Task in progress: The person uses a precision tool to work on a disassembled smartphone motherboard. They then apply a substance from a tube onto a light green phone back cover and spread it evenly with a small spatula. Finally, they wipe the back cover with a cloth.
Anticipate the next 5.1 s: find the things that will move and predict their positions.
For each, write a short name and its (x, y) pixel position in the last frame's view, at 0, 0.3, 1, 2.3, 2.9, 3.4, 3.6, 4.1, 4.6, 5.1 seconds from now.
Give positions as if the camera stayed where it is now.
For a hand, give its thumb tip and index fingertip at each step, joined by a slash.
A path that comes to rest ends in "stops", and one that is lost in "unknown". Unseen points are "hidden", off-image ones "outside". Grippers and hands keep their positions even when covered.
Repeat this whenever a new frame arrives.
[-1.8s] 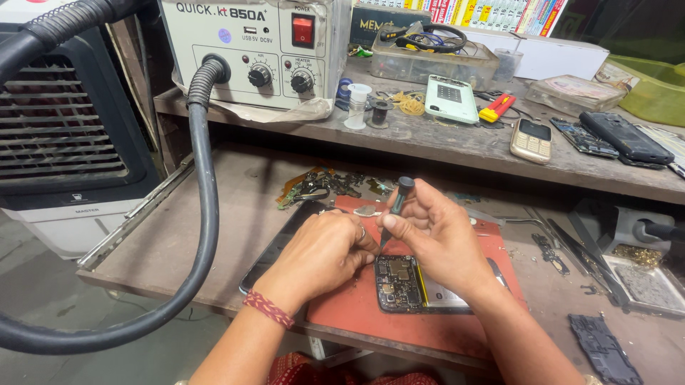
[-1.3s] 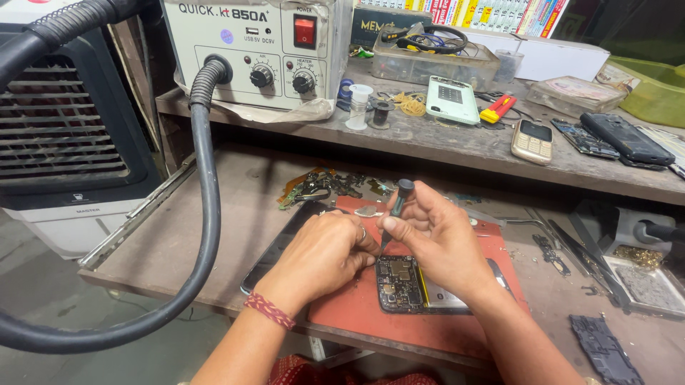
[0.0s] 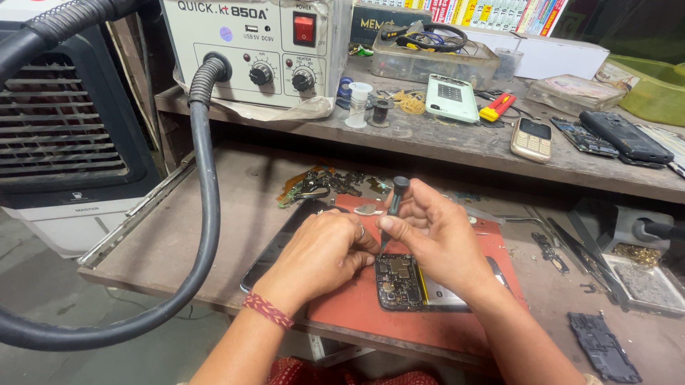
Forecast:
dark precision screwdriver: (392, 212) (393, 212) (405, 207) (407, 213) (409, 211) (404, 213) stops
right hand: (381, 221)/(391, 212) (381, 220)/(396, 212) (395, 211)/(403, 201) (397, 217)/(405, 207) (399, 214)/(406, 202) (393, 218)/(399, 203) stops

